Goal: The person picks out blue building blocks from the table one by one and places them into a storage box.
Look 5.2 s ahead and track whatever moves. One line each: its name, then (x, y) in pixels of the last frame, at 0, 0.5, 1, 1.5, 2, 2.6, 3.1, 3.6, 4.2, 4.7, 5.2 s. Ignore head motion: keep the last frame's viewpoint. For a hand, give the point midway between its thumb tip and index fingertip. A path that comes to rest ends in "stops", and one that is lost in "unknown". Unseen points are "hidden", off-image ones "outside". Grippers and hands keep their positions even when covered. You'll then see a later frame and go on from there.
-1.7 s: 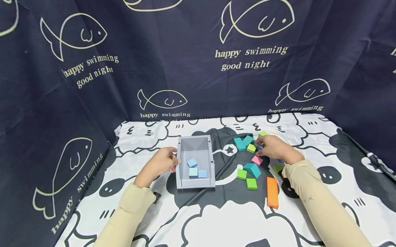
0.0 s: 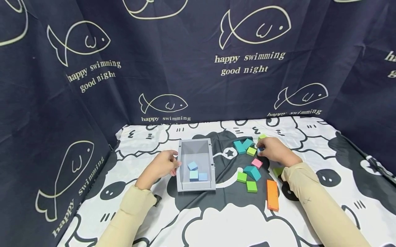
small blue block: (260, 150) (258, 144) (246, 140) (229, 146) (212, 156) (204, 166) (199, 172) (198, 173) (198, 174) (201, 170) (205, 175)
right hand: (262, 151) (260, 144) (247, 140) (231, 146) (212, 157) (203, 170) (201, 176) (199, 177) (201, 177) (197, 174) (212, 160)

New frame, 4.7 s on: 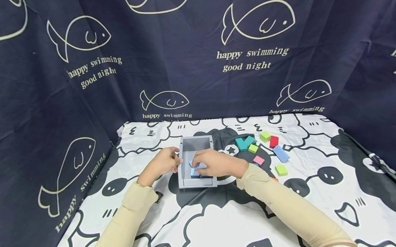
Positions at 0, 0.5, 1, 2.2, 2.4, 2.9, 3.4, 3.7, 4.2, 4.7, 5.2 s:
long blue block: (281, 154) (281, 154) (281, 154) (281, 154) (280, 153) (279, 154) (280, 153) (279, 152) (278, 153) (276, 152) (274, 145)
right hand: (199, 171) (214, 158) (237, 144) (276, 149) (280, 153) (281, 155) (281, 154) (282, 155) (280, 154) (279, 151) (276, 144)

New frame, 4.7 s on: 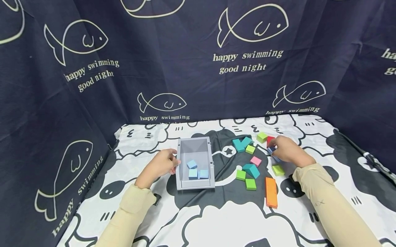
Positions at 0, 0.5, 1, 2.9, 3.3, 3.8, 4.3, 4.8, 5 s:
long blue block: (272, 152) (270, 145) (263, 139) (201, 144) (194, 147) hidden hidden hidden hidden
right hand: (276, 152) (273, 145) (265, 138) (201, 145) (195, 148) (195, 155) (196, 159) (197, 162) (198, 163)

